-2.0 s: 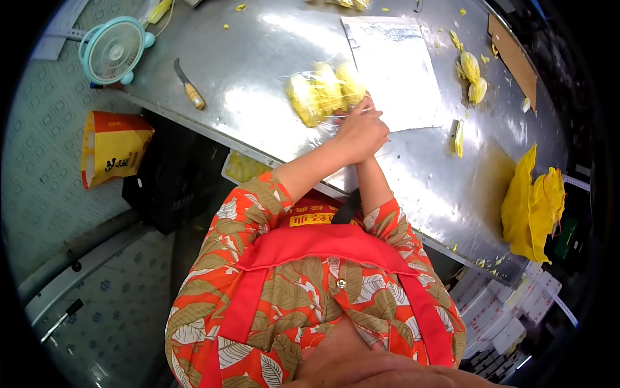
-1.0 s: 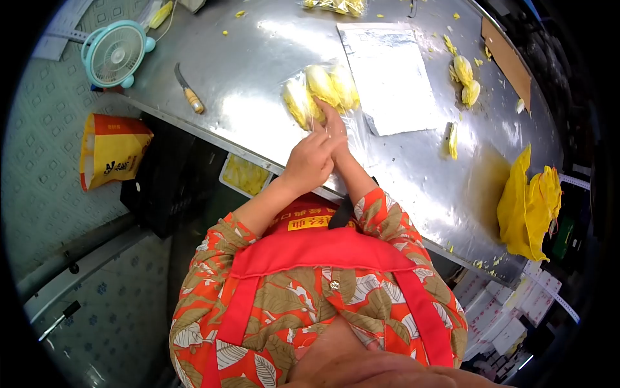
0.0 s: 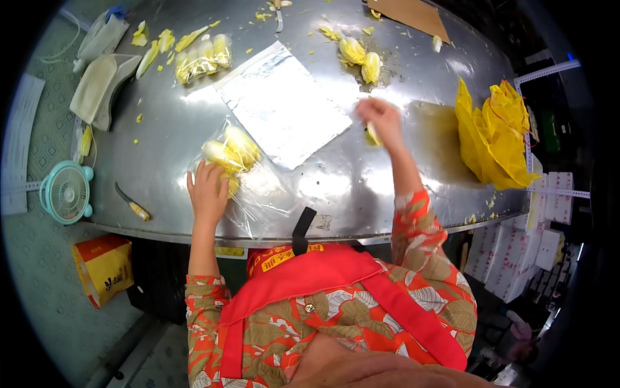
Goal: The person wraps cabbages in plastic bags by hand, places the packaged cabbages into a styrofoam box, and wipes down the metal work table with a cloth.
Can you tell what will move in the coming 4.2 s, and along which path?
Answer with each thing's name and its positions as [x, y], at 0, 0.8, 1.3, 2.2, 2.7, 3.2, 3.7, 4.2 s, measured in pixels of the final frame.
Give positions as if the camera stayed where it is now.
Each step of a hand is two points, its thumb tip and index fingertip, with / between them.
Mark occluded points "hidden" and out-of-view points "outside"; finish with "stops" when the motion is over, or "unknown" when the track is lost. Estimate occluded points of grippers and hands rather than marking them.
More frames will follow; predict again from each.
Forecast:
clear plastic bag of baby cabbages: [240, 167] [232, 174] [231, 178] [218, 187] [216, 183] [227, 174] stops
yellow baby cabbage: [371, 68] [378, 146] [308, 224] [239, 193] [228, 182] [220, 181] stops
left hand: [225, 181]/[221, 171] [269, 222]/[259, 197] [260, 217]/[256, 207] [246, 225]/[242, 225] [218, 208]/[208, 197] [201, 165]/[202, 159] [202, 164]/[205, 157] [202, 162]/[206, 155]
right hand: [355, 116]/[355, 111] [392, 157]/[368, 140] [306, 233]/[298, 214] [244, 204]/[241, 176] [230, 195]/[227, 164] [220, 190]/[219, 165] stops

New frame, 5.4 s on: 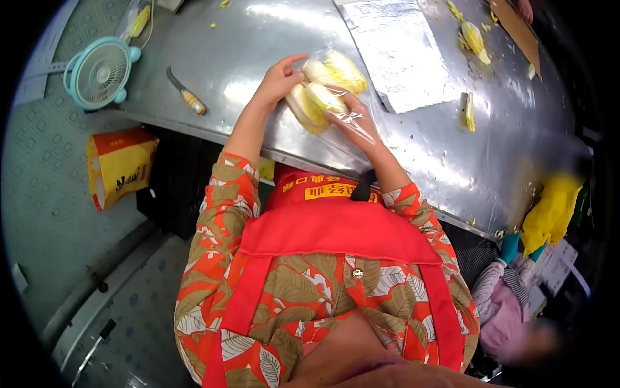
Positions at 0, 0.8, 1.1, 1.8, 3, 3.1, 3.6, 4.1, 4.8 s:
yellow baby cabbage: [327, 101] [338, 102] [350, 98] [323, 98] [325, 106] [338, 101] [360, 117] [349, 119] [335, 107]
right hand: [327, 111]/[327, 89] [350, 98]/[343, 82] [363, 98]/[356, 86] [320, 116]/[327, 86] [327, 121]/[330, 99] [335, 115]/[337, 97] [363, 123]/[369, 110] [351, 131]/[355, 114] [342, 122]/[341, 102]

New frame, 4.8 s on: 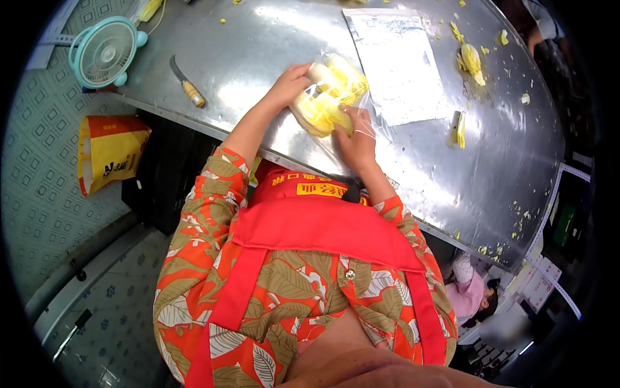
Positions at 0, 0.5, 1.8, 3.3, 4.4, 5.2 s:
clear plastic bag of baby cabbages: [331, 100] [331, 100] [339, 116] [327, 98] [326, 103] [327, 106]
yellow baby cabbage: [334, 113] [326, 105] hidden [317, 81] hidden [317, 83]
left hand: [307, 82]/[313, 66] [307, 77]/[314, 66] [367, 91]/[376, 66] [299, 78]/[268, 58] [323, 87]/[319, 57] [287, 158]/[276, 130]
right hand: [339, 128]/[341, 108] [333, 122]/[339, 108] [355, 104]/[362, 96] [357, 147]/[366, 120] [337, 88]/[343, 60] [380, 174]/[376, 160]

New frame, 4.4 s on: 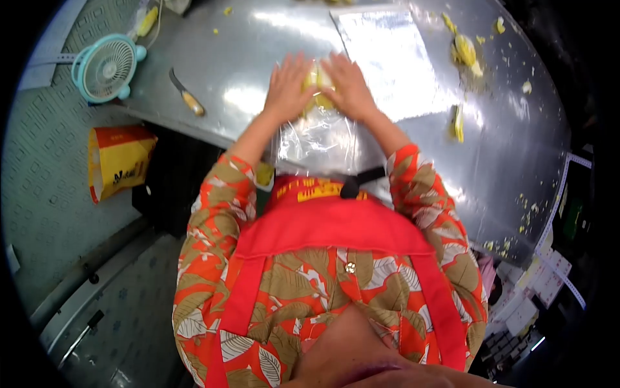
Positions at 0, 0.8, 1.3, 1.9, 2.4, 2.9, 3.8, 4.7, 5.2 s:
left hand: [314, 89]/[307, 60] [283, 161]/[272, 134] [288, 163]/[278, 137] [287, 162]/[281, 135] [265, 147]/[262, 128] [280, 138]/[287, 128] [279, 133]/[280, 125] [273, 151]/[267, 149] [269, 146]/[274, 138]
right hand: [327, 89]/[330, 62] [375, 171]/[371, 158] [293, 173]/[294, 167] [296, 176]/[300, 172] [385, 259]/[386, 253] [361, 121]/[366, 115] [369, 132]/[369, 125] [368, 143]/[368, 138] [370, 141]/[372, 138]

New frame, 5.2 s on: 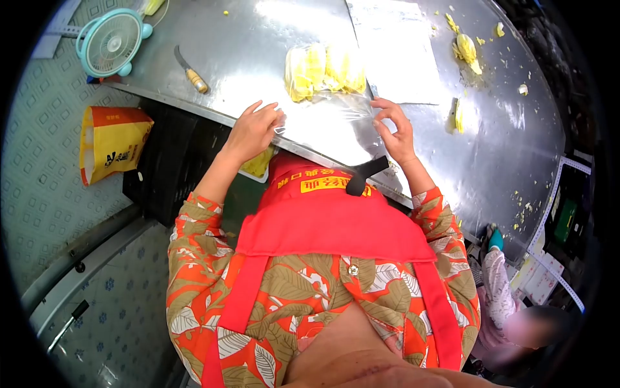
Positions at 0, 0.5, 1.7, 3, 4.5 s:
clear plastic bag of baby cabbages: [325, 81] [327, 75] [306, 54] [315, 81] [323, 92]
yellow baby cabbage: [316, 67] [315, 71] [294, 54] [302, 81] [310, 96]
left hand: [274, 124]/[280, 115] [276, 100]/[278, 97] [228, 24]/[234, 24] [265, 75]/[270, 79] [289, 92]/[292, 74]
right hand: [377, 123]/[379, 120] [372, 98]/[372, 95] [388, 28]/[382, 31] [363, 66]/[361, 77] [392, 39]/[385, 47]

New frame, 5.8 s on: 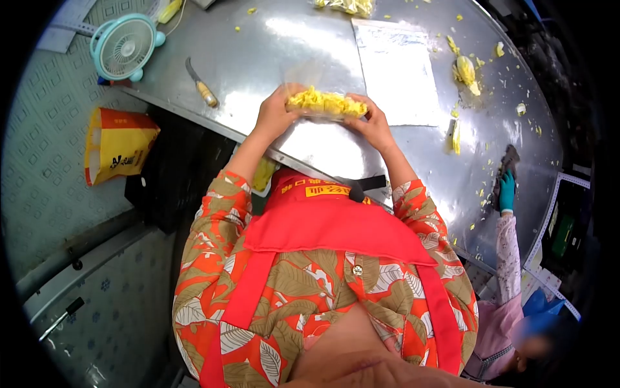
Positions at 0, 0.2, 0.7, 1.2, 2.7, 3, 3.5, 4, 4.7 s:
clear plastic bag of baby cabbages: [326, 103] [326, 102] [330, 102] [325, 66] [317, 91] stops
yellow baby cabbage: [316, 101] [315, 102] [320, 105] [315, 65] hidden hidden hidden hidden hidden
left hand: [306, 113]/[303, 89] [300, 113]/[300, 81] [273, 72]/[279, 63] [263, 60]/[274, 55] [270, 78]/[272, 82] [273, 84]/[272, 86] [259, 86]/[252, 79] [312, 97]/[305, 72] [342, 126]/[347, 86]
right hand: [346, 121]/[349, 96] [361, 108]/[369, 73] [375, 79]/[380, 79] [371, 66]/[372, 62] [358, 73]/[359, 77] [353, 79]/[358, 81] [374, 76]/[374, 72] [324, 95]/[336, 68] [366, 70]/[368, 66]

